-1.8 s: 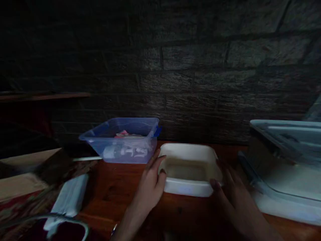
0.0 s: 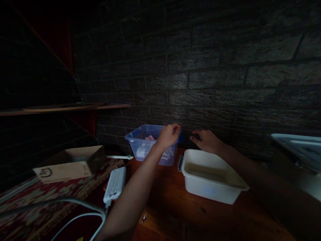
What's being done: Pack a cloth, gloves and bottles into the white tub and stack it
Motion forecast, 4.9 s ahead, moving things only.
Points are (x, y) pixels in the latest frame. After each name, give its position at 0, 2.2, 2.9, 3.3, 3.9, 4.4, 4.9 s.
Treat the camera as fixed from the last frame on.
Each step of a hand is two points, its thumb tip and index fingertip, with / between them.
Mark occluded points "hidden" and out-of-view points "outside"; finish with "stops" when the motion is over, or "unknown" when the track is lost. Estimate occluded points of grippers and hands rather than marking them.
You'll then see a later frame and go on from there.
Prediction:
pink cloth with grey trim: (149, 138) (156, 128) (212, 134) (213, 144) (203, 142) (211, 138) (218, 134)
left hand: (178, 129)/(181, 128) (154, 114)/(152, 114) (199, 111)/(202, 106) (197, 122)/(202, 119) (189, 113)/(188, 120) (185, 111)/(187, 114) (189, 111)/(192, 115)

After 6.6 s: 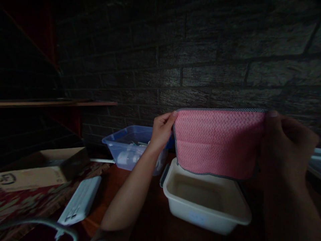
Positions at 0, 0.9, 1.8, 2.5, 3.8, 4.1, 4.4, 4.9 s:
pink cloth with grey trim: (217, 143) (210, 145) (214, 142) (206, 142) (198, 170) (189, 164) (189, 161) (200, 144)
left hand: (177, 113)/(178, 123) (173, 110)/(176, 117) (176, 112)/(177, 119) (174, 112)/(176, 116) (194, 125)/(196, 125) (190, 128)/(190, 128) (180, 120)/(180, 122) (176, 114)/(177, 115)

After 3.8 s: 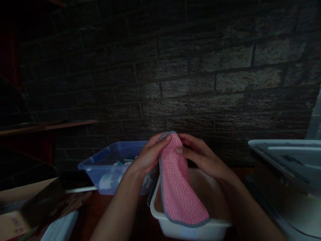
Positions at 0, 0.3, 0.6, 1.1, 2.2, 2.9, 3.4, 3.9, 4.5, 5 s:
pink cloth with grey trim: (180, 182) (169, 178) (170, 175) (181, 154) (185, 150) (187, 152) (187, 150) (190, 156) (192, 164) (201, 154)
left hand: (172, 137)/(175, 136) (168, 140)/(170, 140) (159, 134)/(160, 135) (156, 128)/(157, 128) (152, 125)/(156, 127) (152, 124)/(158, 125) (154, 125)/(158, 127) (154, 126)/(159, 129) (168, 134)/(169, 133) (190, 163)/(183, 152)
right hand: (178, 149)/(173, 137) (176, 163)/(171, 146) (180, 169)/(178, 164) (207, 125)/(205, 130) (218, 120)/(214, 123) (221, 120)/(217, 125) (222, 119)/(217, 122) (220, 122)/(218, 126) (214, 122)/(213, 133) (219, 121)/(218, 126)

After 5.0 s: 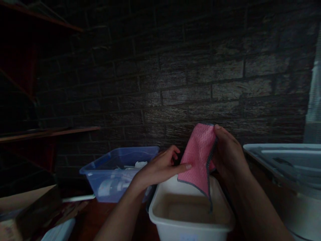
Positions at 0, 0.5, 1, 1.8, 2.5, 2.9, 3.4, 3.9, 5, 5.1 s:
pink cloth with grey trim: (199, 157) (201, 154) (179, 155) (179, 154) (181, 143) (185, 147) (183, 152) (186, 167) (189, 192) (188, 188)
left hand: (188, 166)/(182, 156) (185, 168)/(186, 166) (158, 134)/(161, 133) (148, 130)/(149, 128) (149, 130)/(150, 130) (156, 132)/(157, 134) (157, 137)/(157, 141) (154, 153)/(156, 156) (163, 179)/(166, 174) (163, 172)/(167, 168)
right hand: (213, 125)/(213, 130) (223, 125)/(222, 128) (190, 137)/(193, 135) (194, 139)/(192, 133) (213, 127)/(212, 127) (214, 127)/(213, 131) (208, 140)/(209, 141) (216, 150)/(212, 155) (220, 178)/(218, 168) (212, 182)/(213, 167)

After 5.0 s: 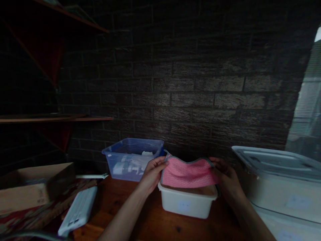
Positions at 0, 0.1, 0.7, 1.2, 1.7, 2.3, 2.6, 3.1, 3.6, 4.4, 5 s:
pink cloth with grey trim: (188, 173) (187, 171) (186, 173) (180, 171) (182, 172) (181, 168) (184, 167) (189, 170) (184, 170) (190, 166) (192, 148)
left hand: (170, 162)/(172, 160) (171, 157)/(173, 155) (180, 159)/(180, 158) (184, 152)/(182, 158) (186, 156)/(183, 160) (184, 147)/(186, 149) (187, 146)/(189, 145) (187, 150)/(188, 147) (189, 151)/(190, 150) (192, 162)/(190, 154) (172, 149)/(174, 150)
right hand: (211, 166)/(210, 160) (205, 168)/(206, 159) (190, 157)/(190, 156) (190, 159)/(189, 155) (190, 158)/(191, 159) (194, 156)/(192, 151) (195, 152)/(197, 160) (196, 154)/(192, 150) (196, 156)/(195, 157) (194, 147)/(195, 151) (209, 131)/(212, 137)

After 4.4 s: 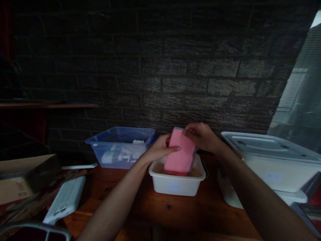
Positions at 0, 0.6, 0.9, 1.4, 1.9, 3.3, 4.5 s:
pink cloth with grey trim: (180, 152) (183, 135) (181, 138) (183, 136) (184, 139) (176, 140) (175, 167)
left hand: (181, 149)/(181, 140) (162, 137)/(164, 138) (160, 136)/(163, 139) (163, 141)/(158, 139) (160, 137)/(159, 139) (153, 131)/(154, 134) (170, 154)/(168, 156)
right hand: (185, 133)/(185, 138) (199, 118)/(202, 124) (197, 120)/(199, 128) (201, 118)/(202, 126) (201, 121)/(204, 129) unknown

